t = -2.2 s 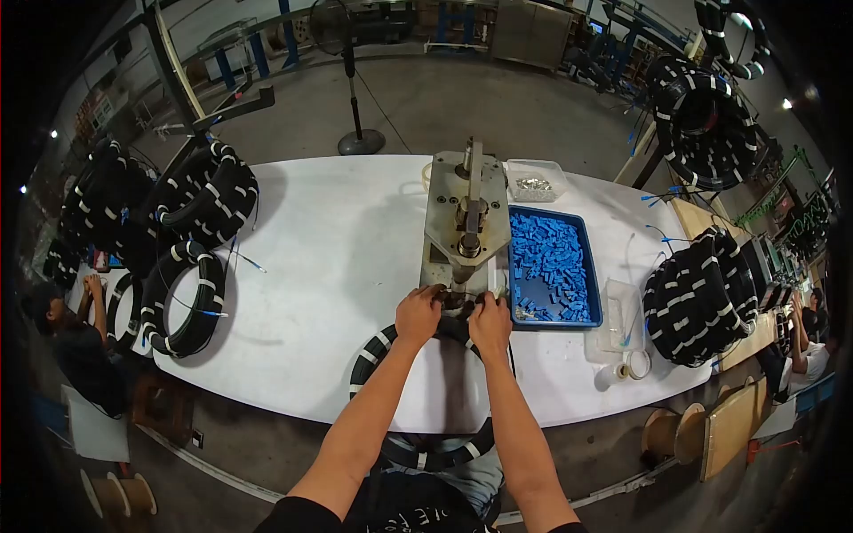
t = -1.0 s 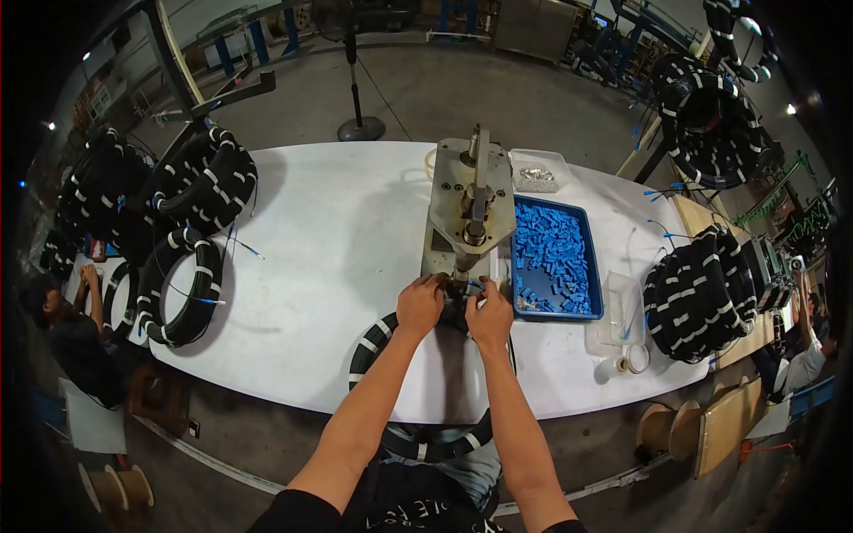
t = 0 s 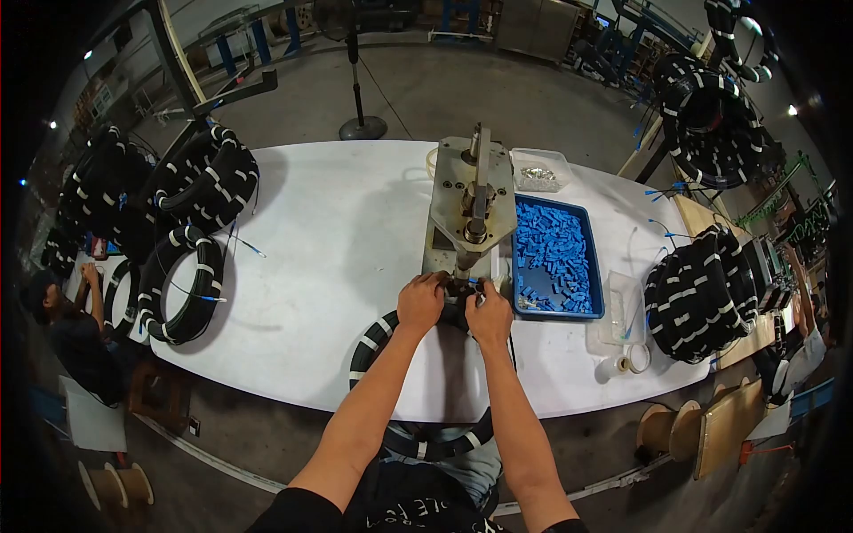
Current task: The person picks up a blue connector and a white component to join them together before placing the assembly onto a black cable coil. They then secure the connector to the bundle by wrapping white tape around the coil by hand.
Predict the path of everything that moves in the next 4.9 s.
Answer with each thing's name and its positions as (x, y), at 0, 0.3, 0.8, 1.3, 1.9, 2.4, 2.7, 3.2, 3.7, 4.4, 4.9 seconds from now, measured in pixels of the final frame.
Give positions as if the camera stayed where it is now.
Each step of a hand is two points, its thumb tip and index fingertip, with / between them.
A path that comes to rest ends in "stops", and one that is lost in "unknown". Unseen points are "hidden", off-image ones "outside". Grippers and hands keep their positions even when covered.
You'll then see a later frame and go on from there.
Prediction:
black cable coil with white tape bands: (426, 381) (428, 382) (427, 382) (429, 382) (437, 378) (469, 378) (477, 372) (483, 367) (488, 360) (479, 366) (481, 365)
left hand: (440, 285)/(444, 275) (441, 286)/(446, 275) (448, 285)/(445, 278) (449, 293)/(446, 291) (453, 312)/(450, 309) (520, 311)/(524, 303) (545, 308)/(552, 301) (542, 312)/(546, 304) (536, 299)/(538, 295) (524, 291)/(523, 283) (525, 290)/(525, 285)
right hand: (475, 296)/(482, 283) (474, 291)/(483, 289) (472, 289)/(482, 293) (465, 296)/(478, 298) (473, 315)/(485, 311) (537, 320)/(545, 317) (539, 315)/(537, 318) (536, 311)/(532, 326) (537, 307)/(533, 309) (525, 259)/(535, 239) (531, 290)/(530, 284)

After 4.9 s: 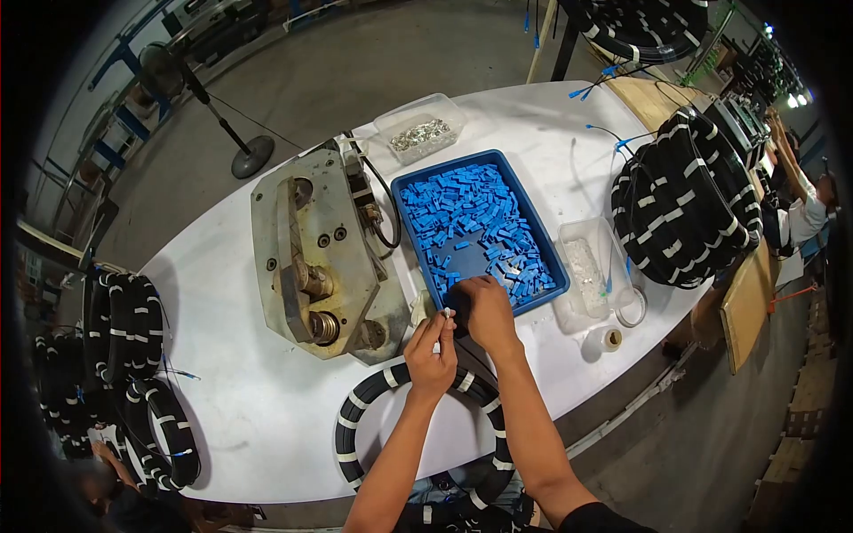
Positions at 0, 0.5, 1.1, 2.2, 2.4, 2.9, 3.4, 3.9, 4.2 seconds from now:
black cable coil with white tape bands: (425, 441) (426, 444) (426, 450) (426, 475) (428, 482) stops
small blue connector housing: hidden hidden (464, 339) (478, 445) (480, 447) (479, 452) (476, 449) (475, 456) (477, 457)
left hand: (447, 321)/(446, 313) (448, 322)/(449, 311) (447, 331)/(452, 318) (457, 419)/(471, 415) (462, 423)/(475, 419) (461, 427)/(474, 420) (460, 425)/(472, 420) (460, 427)/(475, 426) (462, 429)/(478, 426)
right hand: (461, 303)/(456, 295) (469, 294)/(462, 281) (464, 349)/(466, 330) (477, 451)/(487, 439) (481, 453)/(490, 446) (481, 457)/(490, 454) (478, 453)/(492, 439) (478, 458)/(502, 441) (480, 456)/(506, 437)

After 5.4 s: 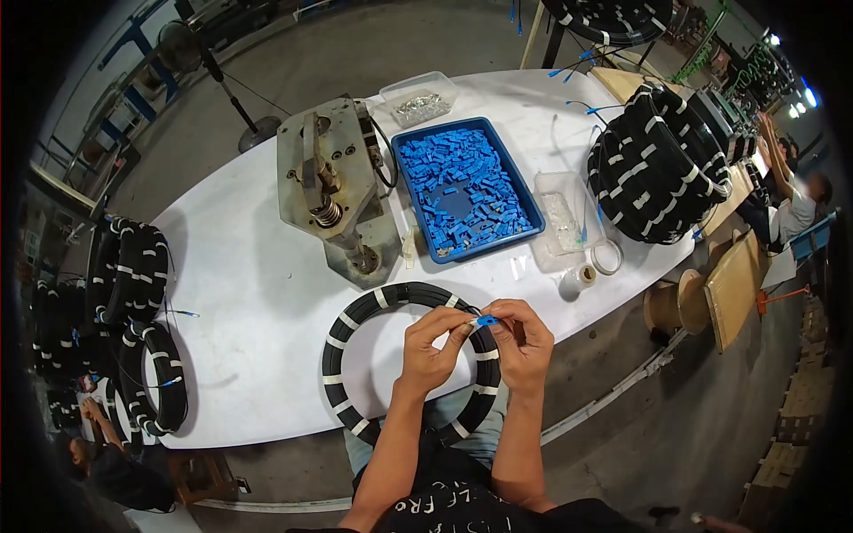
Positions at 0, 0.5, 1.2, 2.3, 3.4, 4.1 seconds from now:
black cable coil with white tape bands: (412, 366) (412, 367) (408, 368) (390, 368) (341, 378) (297, 399)
small blue connector housing: (486, 320) (471, 314) (467, 315) (416, 325) (331, 347) (279, 365)
left hand: (470, 326)/(473, 318) (465, 321)/(465, 318) (455, 328)/(456, 318) (414, 338)/(420, 334) (339, 352)/(342, 347) (287, 368)/(288, 363)
right hand: (487, 323)/(490, 313) (477, 319)/(474, 303) (464, 318)/(463, 308) (412, 330)/(412, 319) (326, 354)/(319, 343) (276, 372)/(269, 362)

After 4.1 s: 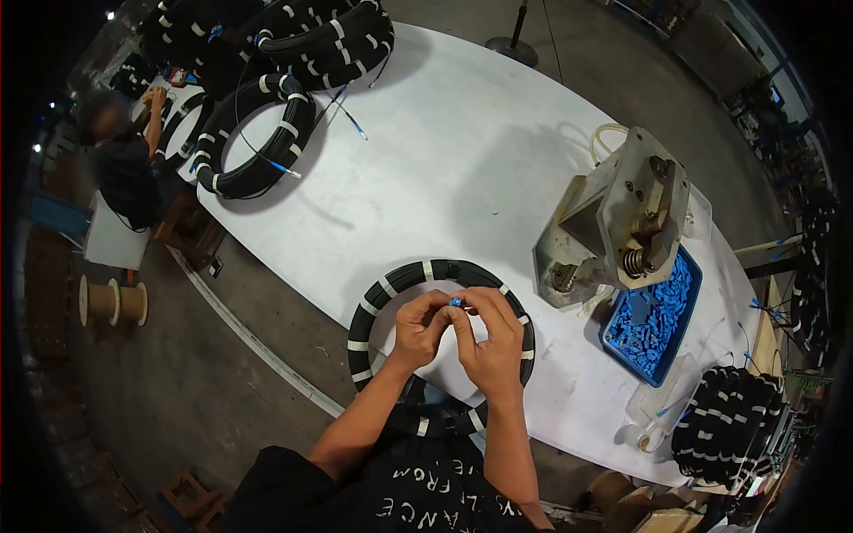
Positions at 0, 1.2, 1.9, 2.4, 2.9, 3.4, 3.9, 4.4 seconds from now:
black cable coil with white tape bands: (441, 348) (431, 339) (451, 355) (460, 366) (466, 369) (473, 372) stops
small blue connector housing: (456, 302) (450, 291) (548, 323) (568, 346) (568, 352) (574, 353) (576, 356) (580, 360)
left hand: (453, 309)/(459, 305) (446, 298)/(451, 294) (519, 328)/(526, 318) (544, 352)/(549, 341) (550, 358)/(558, 351) (554, 358)/(560, 354) (565, 364)/(565, 358) (562, 368)/(566, 357)
right hand: (454, 311)/(458, 297) (448, 296)/(450, 284) (548, 332)/(551, 321) (572, 350)/(568, 342) (577, 354)/(572, 351) (578, 358)/(573, 352) (578, 363)/(575, 350) (583, 366)/(580, 356)

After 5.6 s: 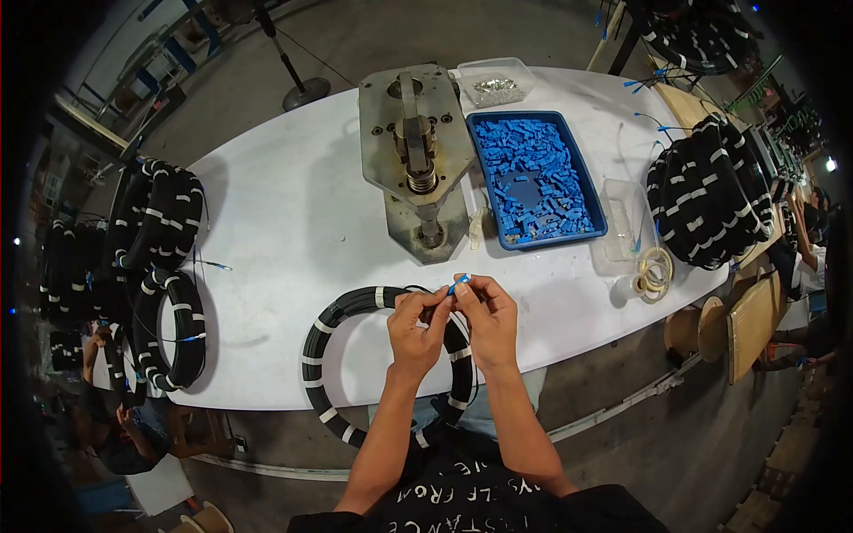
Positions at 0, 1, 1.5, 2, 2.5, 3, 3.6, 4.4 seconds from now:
black cable coil with white tape bands: (388, 369) (390, 368) (450, 359) (549, 339) (563, 325) (575, 313) (577, 312) (585, 311)
small blue connector housing: (460, 281) (427, 296) (501, 306) (602, 286) (626, 276) (627, 278) (626, 264) (615, 252)
left hand: (447, 302)/(444, 292) (427, 302)/(428, 291) (497, 305)/(504, 300) (598, 285)/(608, 280) (619, 279)/(627, 270) (621, 269)/(621, 266) (623, 268)/(621, 265) (616, 252)/(609, 258)
right hand: (462, 286)/(457, 281) (438, 328)/(455, 299) (492, 327)/(497, 296) (591, 303)/(602, 284) (602, 300)/(612, 286) (601, 296)/(612, 282) (601, 295)/(611, 282) (630, 282)/(635, 269)

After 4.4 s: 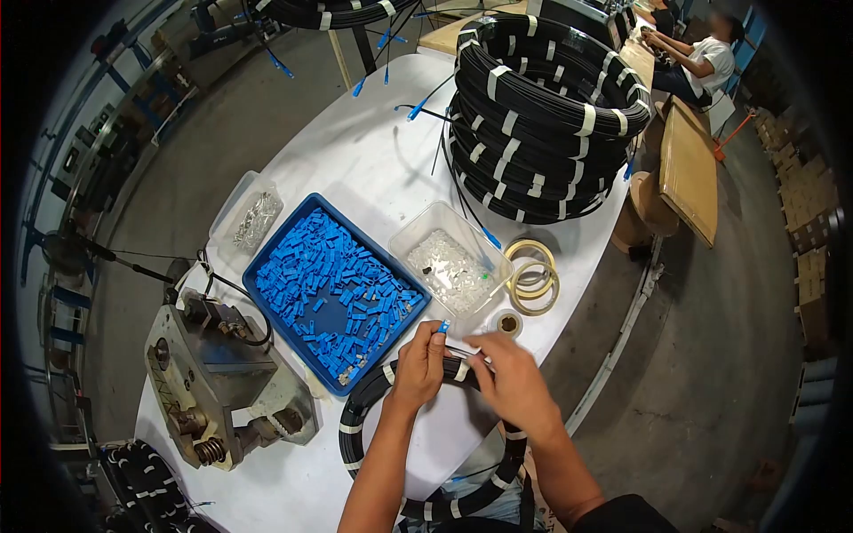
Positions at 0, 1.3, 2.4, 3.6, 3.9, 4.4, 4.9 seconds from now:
black cable coil with white tape bands: (433, 437) (426, 443) (423, 440) (428, 451) (430, 447) (425, 453) (402, 492)
small blue connector housing: (443, 326) (435, 325) (435, 323) (421, 319) (410, 315) (335, 399) (288, 469)
left hand: (440, 332)/(443, 334) (434, 334)/(440, 329) (434, 329)/(439, 320) (420, 327)/(429, 326) (411, 324)/(421, 333) (345, 395)/(366, 397) (287, 474)/(303, 464)
right hand: (473, 363)/(471, 342) (448, 312)/(448, 298) (449, 319)/(443, 311) (435, 344)/(431, 317) (444, 390)/(460, 352) (441, 387)/(452, 363) (405, 426)/(404, 407)

